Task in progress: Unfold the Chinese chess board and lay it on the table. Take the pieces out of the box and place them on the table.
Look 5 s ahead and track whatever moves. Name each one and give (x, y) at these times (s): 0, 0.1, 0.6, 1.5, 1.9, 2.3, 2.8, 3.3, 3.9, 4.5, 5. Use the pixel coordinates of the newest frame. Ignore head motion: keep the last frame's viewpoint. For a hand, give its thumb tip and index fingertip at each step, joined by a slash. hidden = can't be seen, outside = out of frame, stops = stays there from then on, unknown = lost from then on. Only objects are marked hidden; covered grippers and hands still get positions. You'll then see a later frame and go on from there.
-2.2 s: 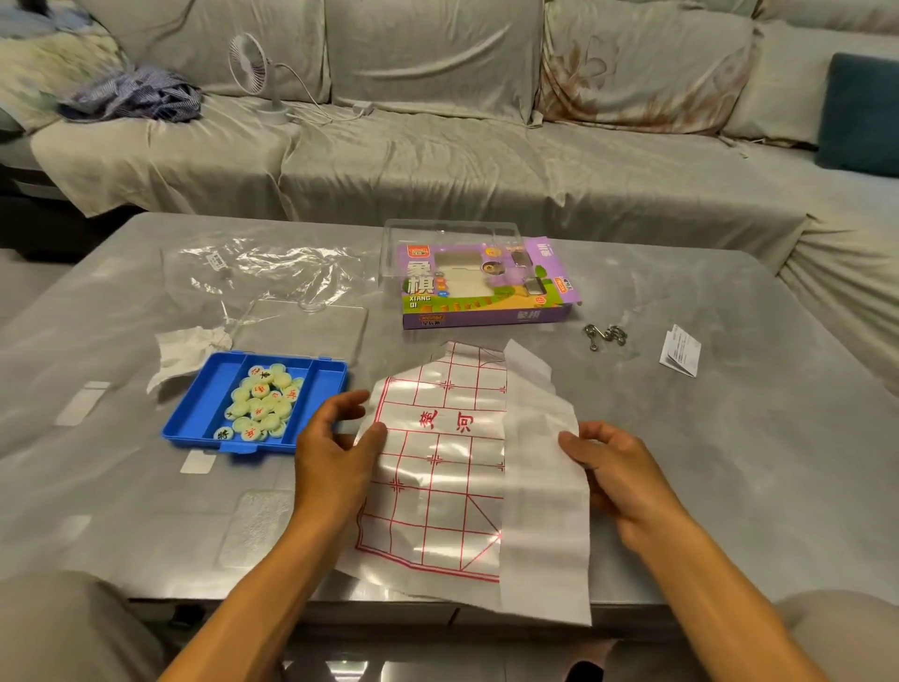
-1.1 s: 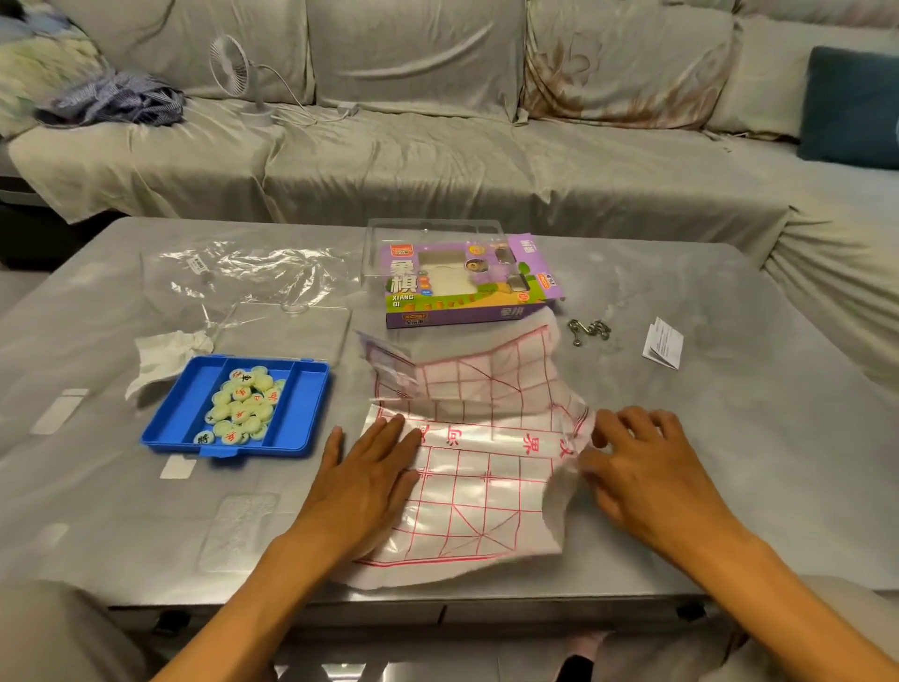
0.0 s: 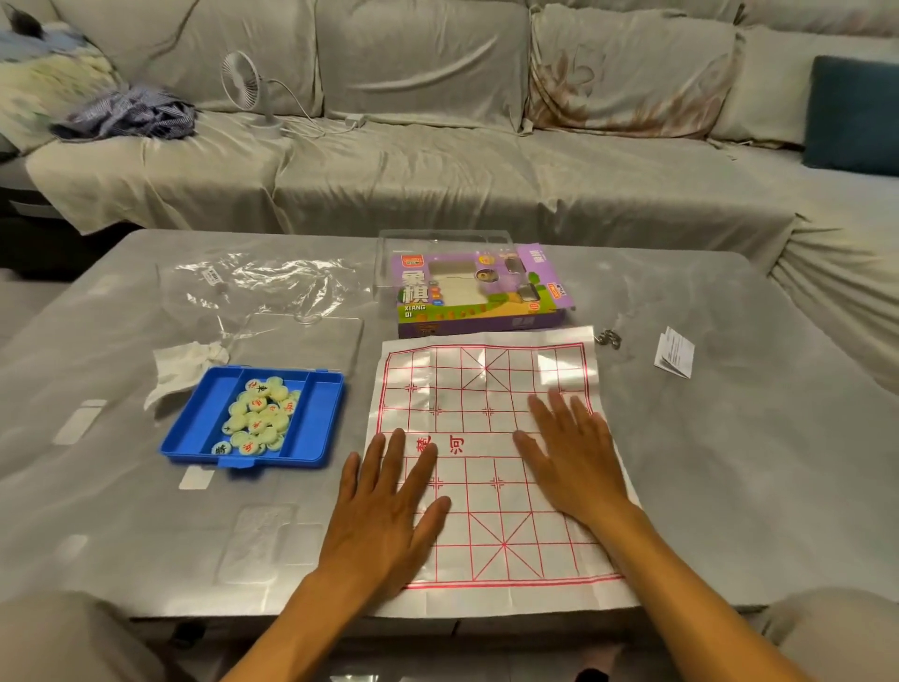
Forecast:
white chess board sheet with red grid: (493, 444) (492, 445) (486, 437) (481, 426) (476, 429) (473, 432) (474, 431) (480, 430) (552, 418) (608, 420) (610, 420)
small handful of pale green chess pieces: hidden hidden hidden hidden hidden hidden hidden (264, 415) (271, 407) (437, 432) (437, 437)
left hand: (448, 499)/(429, 439) (447, 499)/(429, 437) (474, 392)/(462, 359) (444, 433)/(425, 384) (431, 463)/(408, 407) (291, 393)/(294, 362) (271, 418)/(274, 410) (279, 413)/(276, 408) (285, 403)/(281, 395) (441, 427)/(436, 421) (431, 446)/(432, 425)
right hand: (520, 436)/(536, 392) (535, 426)/(552, 388) (466, 431)/(472, 386) (510, 408)/(532, 369) (474, 453)/(486, 397) (465, 493)/(472, 434) (480, 475)/(481, 437) (497, 453)/(498, 424) (554, 460)/(562, 417) (612, 446)/(612, 430) (564, 450)/(558, 427)

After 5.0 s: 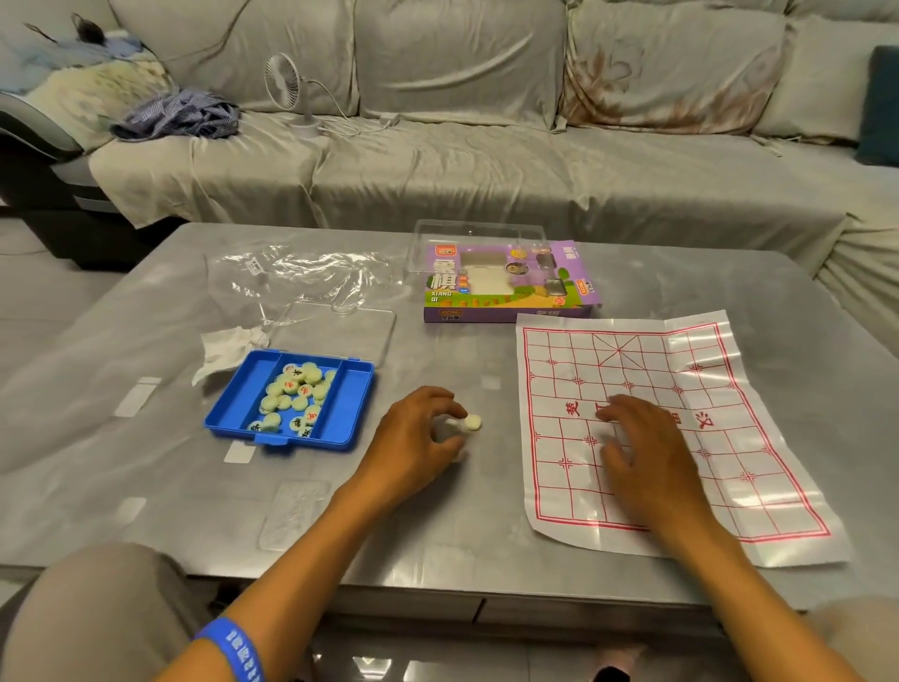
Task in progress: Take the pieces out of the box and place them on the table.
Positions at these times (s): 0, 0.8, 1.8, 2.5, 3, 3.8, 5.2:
handful of pale green chess pieces: hidden hidden (319, 402) (322, 396) (395, 396) (435, 442) (435, 442)
left hand: (460, 433)/(461, 412) (356, 432)/(362, 421) (322, 411)/(330, 378) (324, 399)/(330, 377) (412, 400)/(409, 386) (310, 389)/(311, 351) (318, 401)/(316, 373)
right hand: (591, 443)/(586, 420) (410, 530)/(402, 509) (405, 519)/(399, 499) (402, 519)/(396, 498) (432, 491)/(426, 482) stops

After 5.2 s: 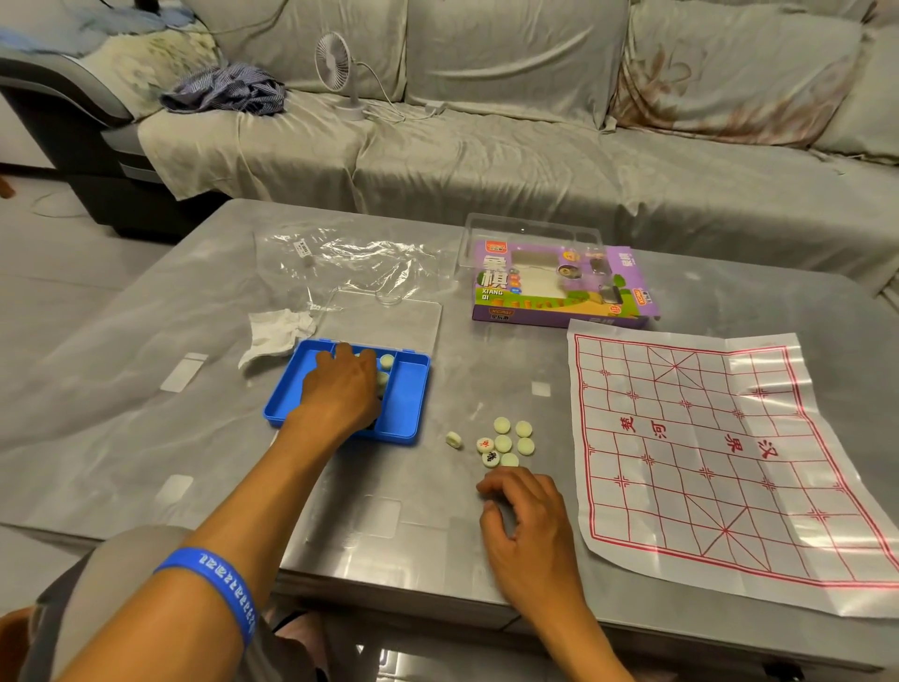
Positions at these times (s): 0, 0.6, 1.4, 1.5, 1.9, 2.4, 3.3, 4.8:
handful of pale green chess pieces: hidden hidden (367, 363) (360, 348) (483, 452) (465, 460) stops
round pale green chess piece: hidden hidden hidden hidden hidden hidden (372, 386) (434, 379)
left hand: (366, 393)/(363, 364) (363, 393)/(373, 365) (364, 357)/(375, 354) (361, 341)/(371, 340) (497, 452)/(499, 448) (426, 383)/(430, 370) (373, 405)/(378, 371) (435, 387)/(440, 375)

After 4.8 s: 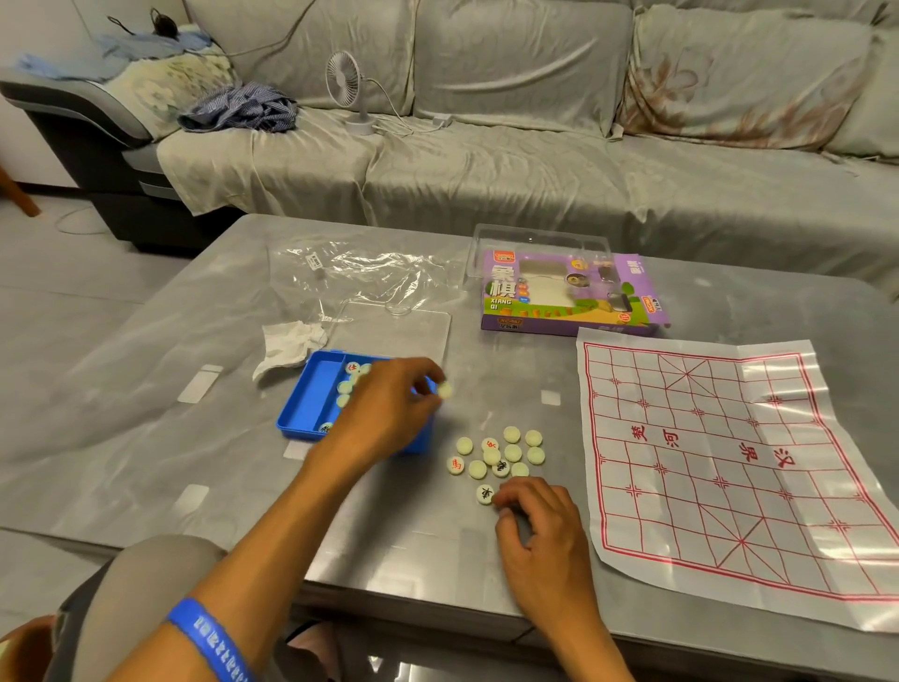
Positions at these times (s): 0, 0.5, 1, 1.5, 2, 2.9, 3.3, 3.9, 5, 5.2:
round pale green chess piece: (444, 389) (490, 441) (490, 441) (490, 441) (490, 441) hidden hidden hidden hidden hidden
handful of pale green chess pieces: hidden hidden (382, 401) (384, 395) (385, 393) (485, 427) (472, 414) stops
left hand: (445, 397)/(450, 385) (412, 381)/(422, 349) (381, 421)/(393, 374) (378, 406)/(386, 383) (381, 405)/(392, 382) (498, 425)/(502, 405) (378, 376)/(382, 341) (383, 425)/(401, 370) (380, 404)/(395, 391) (383, 396)/(390, 384)

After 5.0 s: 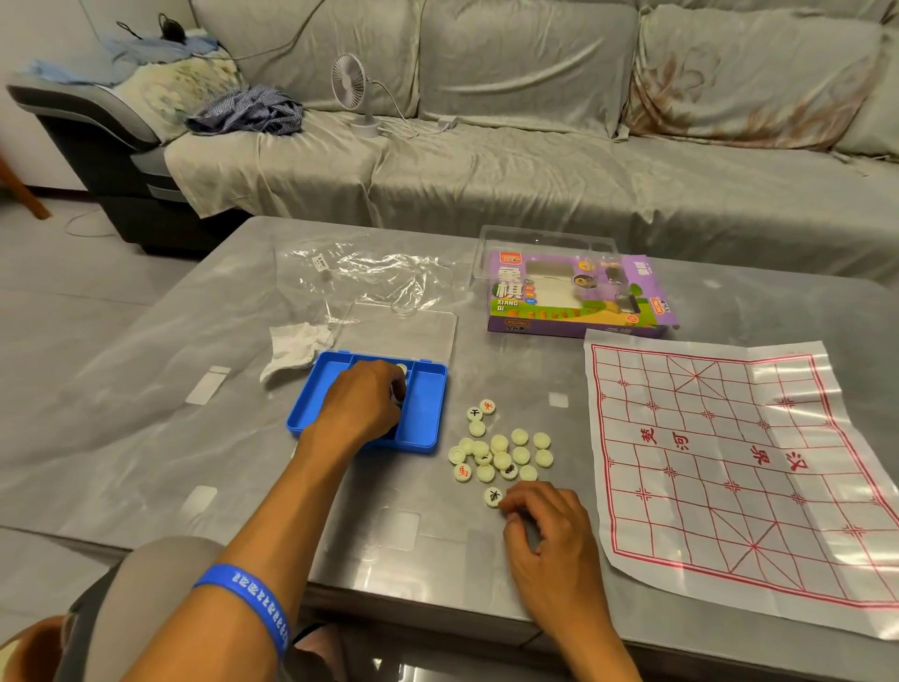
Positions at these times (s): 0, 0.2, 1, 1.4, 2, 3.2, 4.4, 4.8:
few pale green chess pieces: (396, 389) (391, 386) (480, 444) (480, 444) (480, 444) hidden hidden hidden
few pale green chess pieces: hidden hidden hidden (395, 379) (395, 386) (396, 382) (503, 410) (503, 410)
left hand: (387, 406)/(401, 392) (390, 397)/(397, 386) (388, 386)/(387, 372) (386, 404)/(393, 372) (390, 396)/(404, 378) (386, 398)/(401, 388) (376, 392)/(380, 381) (377, 398)/(386, 391)

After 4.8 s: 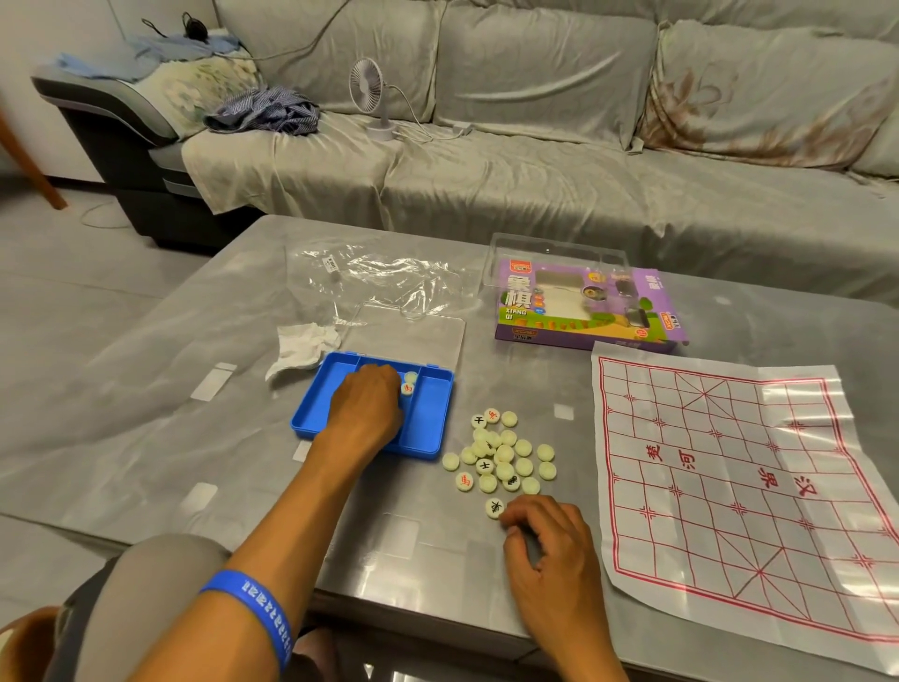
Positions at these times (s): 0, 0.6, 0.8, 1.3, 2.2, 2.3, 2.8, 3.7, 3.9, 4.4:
pair of pale chess pieces, one red-marked: (409, 382) (409, 382) (407, 384) (403, 387) (423, 374) (481, 420) hidden hidden hidden hidden
round chess piece with red character: hidden (366, 370) (366, 370) (366, 370) (366, 370) (366, 370) (409, 393) (493, 439) (496, 453) (496, 453)
left hand: (382, 402)/(391, 395) (487, 421)/(492, 407) (445, 384)/(451, 373) (394, 388)/(394, 397) (440, 380)/(442, 378) (488, 418)/(489, 417) (381, 384)/(377, 392) (507, 428)/(497, 428) (444, 371)/(439, 368) (382, 418)/(379, 407)

